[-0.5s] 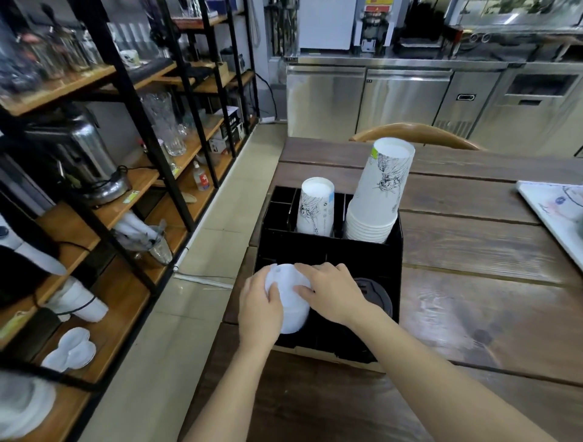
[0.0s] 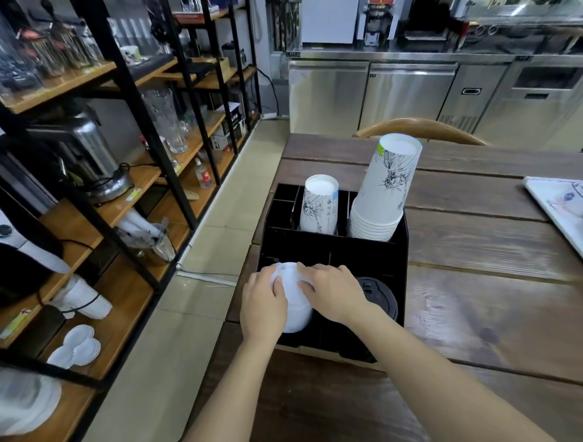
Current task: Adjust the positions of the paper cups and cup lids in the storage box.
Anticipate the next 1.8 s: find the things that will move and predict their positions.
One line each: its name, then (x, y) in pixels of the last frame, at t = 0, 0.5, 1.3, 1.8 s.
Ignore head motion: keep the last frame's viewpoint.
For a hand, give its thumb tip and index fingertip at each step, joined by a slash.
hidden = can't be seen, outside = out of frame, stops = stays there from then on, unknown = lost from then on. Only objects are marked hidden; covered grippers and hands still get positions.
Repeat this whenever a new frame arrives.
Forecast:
left hand: (276, 276)/(277, 261) (278, 280)/(275, 281) (273, 282)/(269, 283) (274, 287)/(267, 295)
right hand: (303, 276)/(297, 257) (302, 272)/(291, 263) (299, 269)/(293, 255) (299, 274)/(289, 267)

